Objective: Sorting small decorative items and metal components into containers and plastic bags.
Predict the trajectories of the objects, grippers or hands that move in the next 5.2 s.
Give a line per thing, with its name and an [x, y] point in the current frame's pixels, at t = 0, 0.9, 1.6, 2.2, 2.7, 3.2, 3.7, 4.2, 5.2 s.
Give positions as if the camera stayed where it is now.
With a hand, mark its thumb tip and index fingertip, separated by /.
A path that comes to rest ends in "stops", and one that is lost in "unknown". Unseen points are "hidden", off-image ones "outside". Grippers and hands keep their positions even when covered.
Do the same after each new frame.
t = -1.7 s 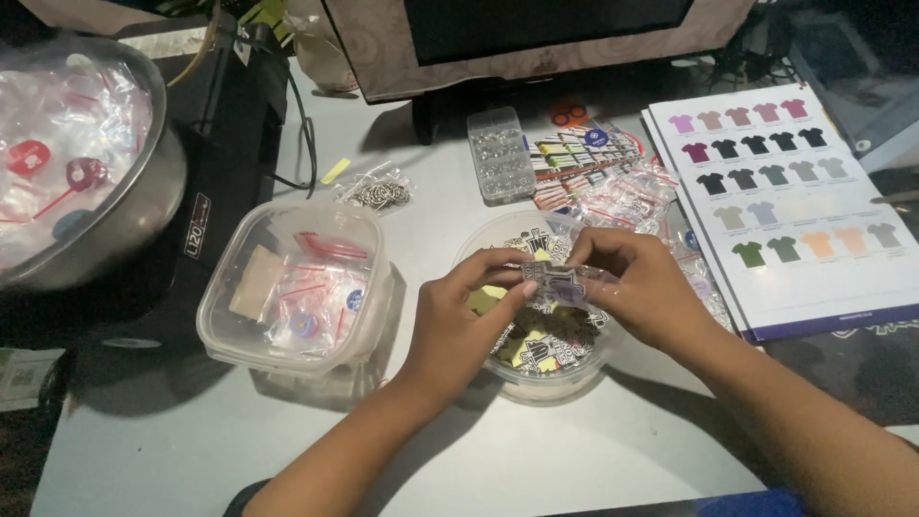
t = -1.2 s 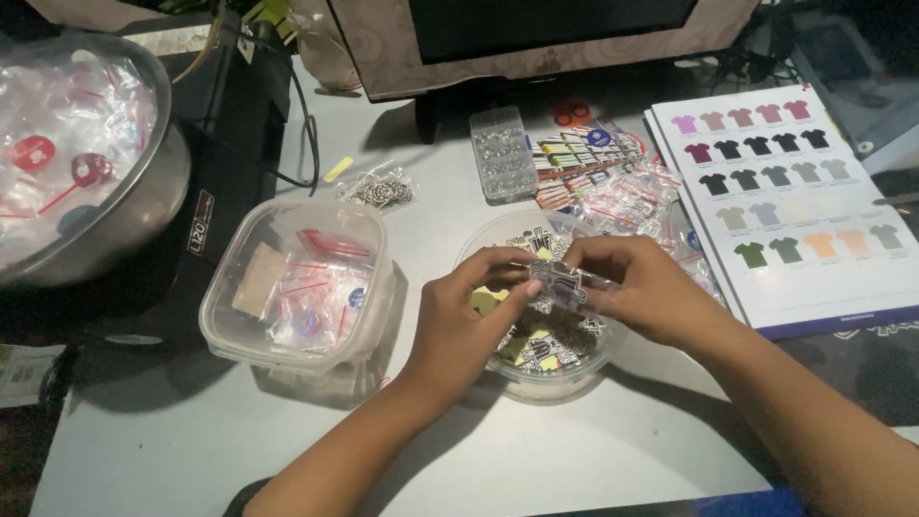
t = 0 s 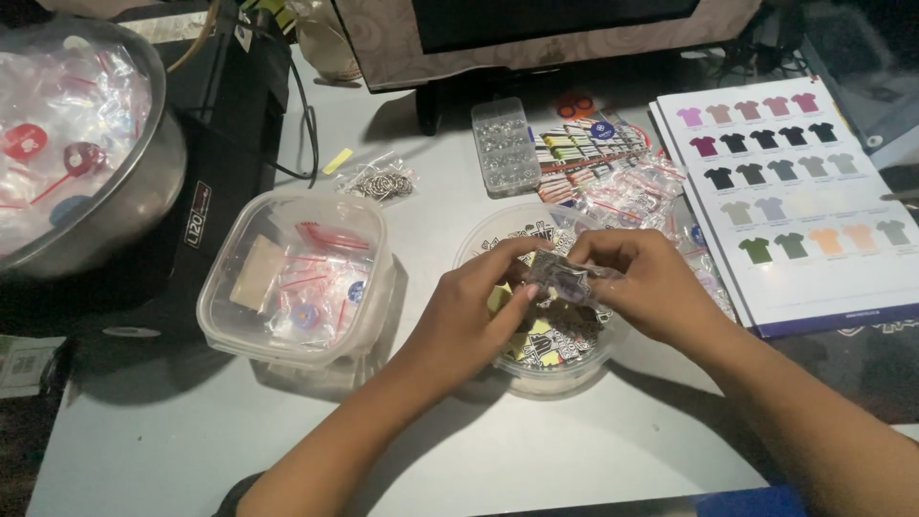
small zip bag with lavender round label: [566, 279] [551, 285] [528, 260] [531, 283] [522, 287] [519, 291] [532, 304] [538, 304] [543, 306]
black-and-white logo sticker: hidden hidden hidden hidden hidden [586, 248] [563, 269] [559, 275] [554, 293]
left hand: [532, 294]/[545, 240] [528, 270]/[528, 259] [558, 298]/[510, 197] [554, 310]/[535, 245] [548, 312]/[529, 253] [548, 316]/[534, 253] [560, 322]/[536, 269] [568, 324]/[541, 271] [578, 325]/[553, 268]
right hand: [571, 291]/[560, 271] [557, 288]/[562, 282] [567, 262]/[562, 224] [559, 269]/[561, 234] [568, 348]/[577, 329] [571, 264]/[574, 243] [554, 288]/[546, 253] [560, 301]/[556, 269] [548, 302]/[528, 295]

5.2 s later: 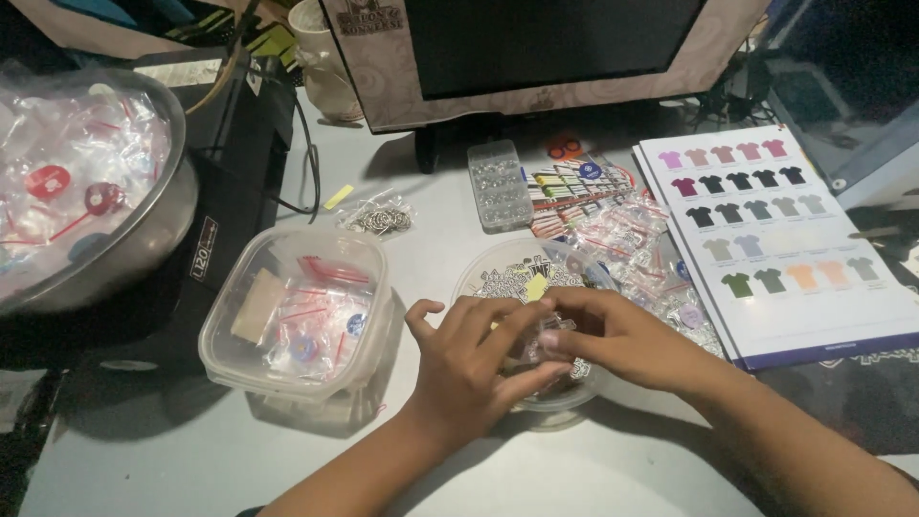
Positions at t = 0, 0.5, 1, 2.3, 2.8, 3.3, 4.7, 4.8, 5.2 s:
small zip bag with lavender round label: [537, 342] [534, 323] [540, 336] [532, 325] [539, 307] [567, 270] hidden hidden hidden
left hand: [571, 361]/[546, 305] [519, 325]/[522, 297] [529, 329]/[532, 317] [513, 315]/[516, 298] [513, 318]/[501, 297] [513, 316]/[508, 294] [323, 293]/[293, 293] [341, 310]/[312, 297] [323, 320]/[346, 321]
right hand: [542, 337]/[522, 330] [547, 319]/[551, 314] [544, 333]/[551, 322] [547, 317]/[551, 313] [569, 289]/[554, 285] [598, 268]/[592, 254] [565, 387]/[575, 394] [573, 369]/[577, 384] [573, 359]/[571, 375]

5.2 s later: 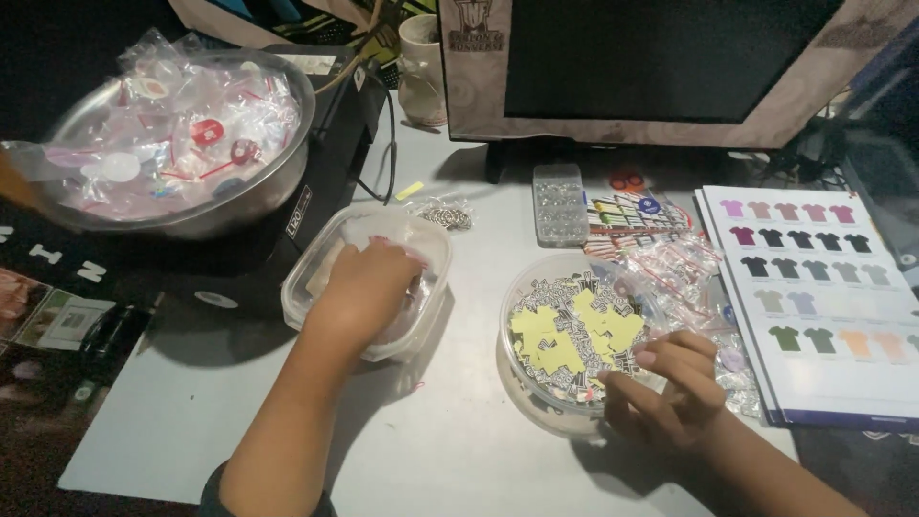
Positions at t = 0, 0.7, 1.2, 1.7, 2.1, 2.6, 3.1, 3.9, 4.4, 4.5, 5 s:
small zip bag with navy round label: [405, 301] [403, 301] [399, 305] [443, 314] [487, 322] [558, 337] [582, 305] [572, 329] [570, 341] [570, 341] [583, 318]
left hand: [386, 293]/[405, 299] [371, 273]/[407, 246] [376, 286]/[388, 275] [386, 268]/[416, 288] [403, 254]/[430, 229] [567, 332]/[551, 324] [555, 307]/[533, 287] [581, 338]/[580, 298] [580, 347]/[586, 307] [592, 347]/[587, 301] [563, 322]/[554, 327]
right hand: [616, 368]/[613, 381] [617, 381]/[609, 381] [613, 376]/[608, 379] [613, 377]/[606, 377] [617, 375]/[604, 373] [581, 372]/[607, 325] [616, 315]/[618, 313] [589, 357]/[599, 337] [588, 355]/[582, 345] [589, 350]/[580, 344] [616, 322]/[598, 320]

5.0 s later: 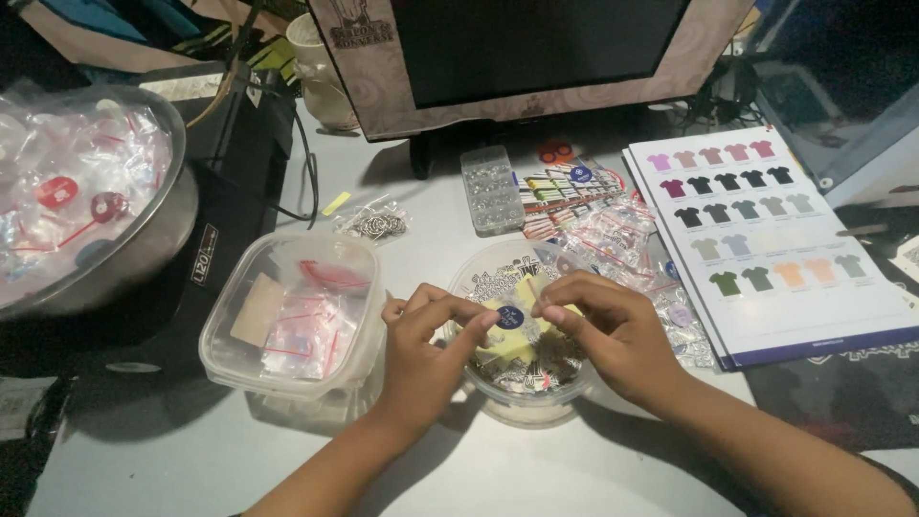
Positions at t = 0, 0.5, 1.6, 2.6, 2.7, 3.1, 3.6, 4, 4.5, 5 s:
small zip bag with navy round label: [513, 314] [502, 320] [494, 317] [504, 320] [505, 321] [501, 325] [506, 332] [509, 329] [512, 332] [521, 342]
black-and-white logo sticker: hidden hidden hidden [550, 282] [566, 298] [558, 294] [548, 314] [552, 316] [551, 319] [546, 325]
left hand: [497, 320]/[491, 327] [539, 358]/[501, 286] [510, 334]/[496, 291] [520, 340]/[501, 296] [521, 341]/[503, 297] [521, 342]/[501, 296] [524, 343]/[508, 302] [531, 336]/[501, 303] [531, 337]/[507, 304] [542, 346]/[526, 315]
right hand: [547, 312]/[531, 312] [539, 338]/[524, 321] [534, 358]/[530, 325] [555, 306]/[540, 268] [542, 319]/[547, 254] [543, 310]/[552, 267] [532, 324]/[529, 293] [539, 330]/[532, 307] [535, 335]/[536, 294] [539, 335]/[532, 323]

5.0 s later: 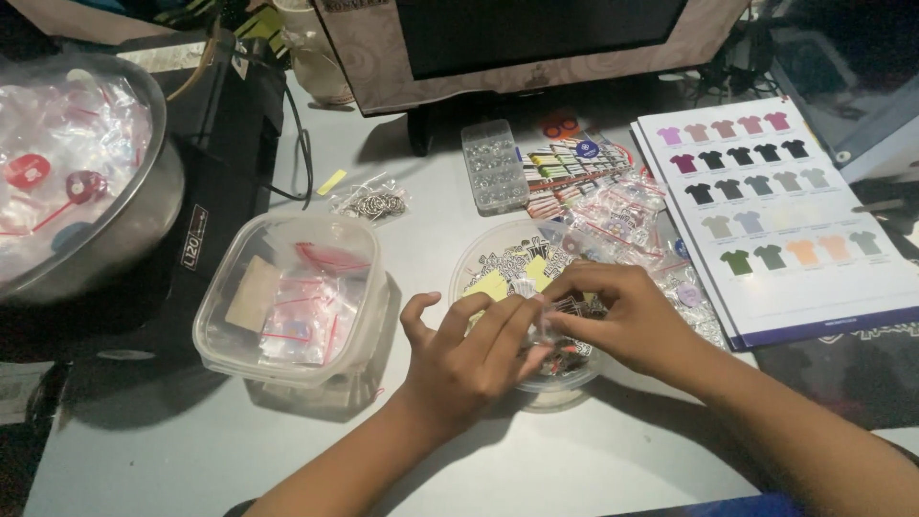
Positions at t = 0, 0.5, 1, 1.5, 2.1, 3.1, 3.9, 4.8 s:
small zip bag with navy round label: [528, 327] [530, 331] [538, 343] [501, 311] [504, 307] [517, 318] [518, 322] [539, 332]
left hand: [552, 331]/[535, 300] [563, 344]/[530, 308] [569, 345]/[547, 318] [536, 331]/[505, 278] [531, 328]/[511, 273] [541, 333]/[518, 282] [545, 335]/[514, 288] [565, 359]/[524, 287]
right hand: [546, 319]/[539, 307] [536, 330]/[536, 319] [548, 337]/[554, 329] [554, 296]/[540, 275] [544, 319]/[541, 285] [546, 310]/[550, 284] [541, 315]/[548, 308] [542, 331]/[547, 318]

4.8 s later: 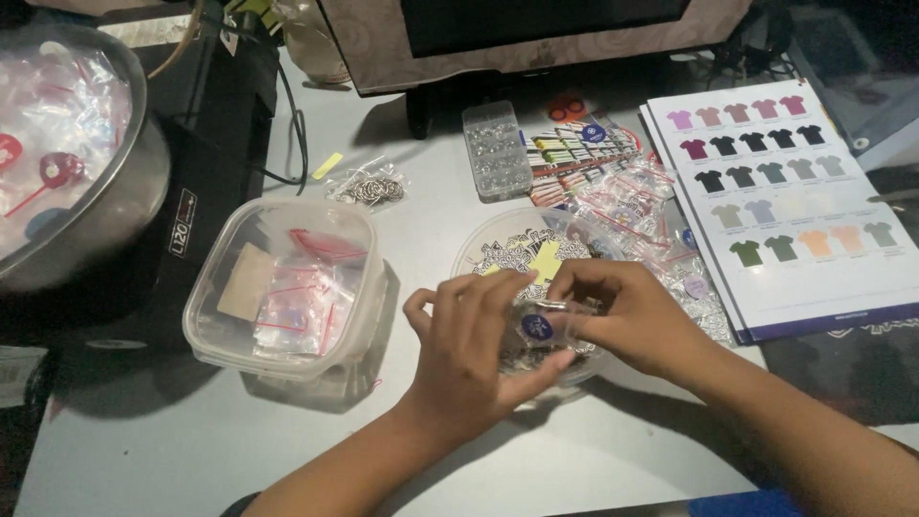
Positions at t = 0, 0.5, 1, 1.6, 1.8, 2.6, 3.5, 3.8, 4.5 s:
small zip bag with navy round label: [543, 326] [550, 328] [539, 304] [541, 310] [542, 300] [515, 310] [505, 298] [504, 295] [520, 313]
black-and-white logo sticker: hidden hidden hidden hidden hidden hidden [550, 272] [571, 236] [558, 288]
left hand: [571, 355]/[528, 279] [526, 314]/[518, 306] [512, 305]/[507, 288] [508, 294]/[511, 298] [503, 292]/[506, 301] [544, 334]/[524, 278] [533, 321]/[510, 270] [527, 317]/[508, 267] [548, 322]/[518, 284]
right hand: [545, 323]/[551, 310] [549, 320]/[577, 315] [549, 302]/[540, 286] [550, 313]/[544, 298] [556, 303]/[551, 289] [549, 296]/[540, 270] [558, 270]/[558, 252] [580, 252]/[578, 224] [551, 306]/[557, 287]

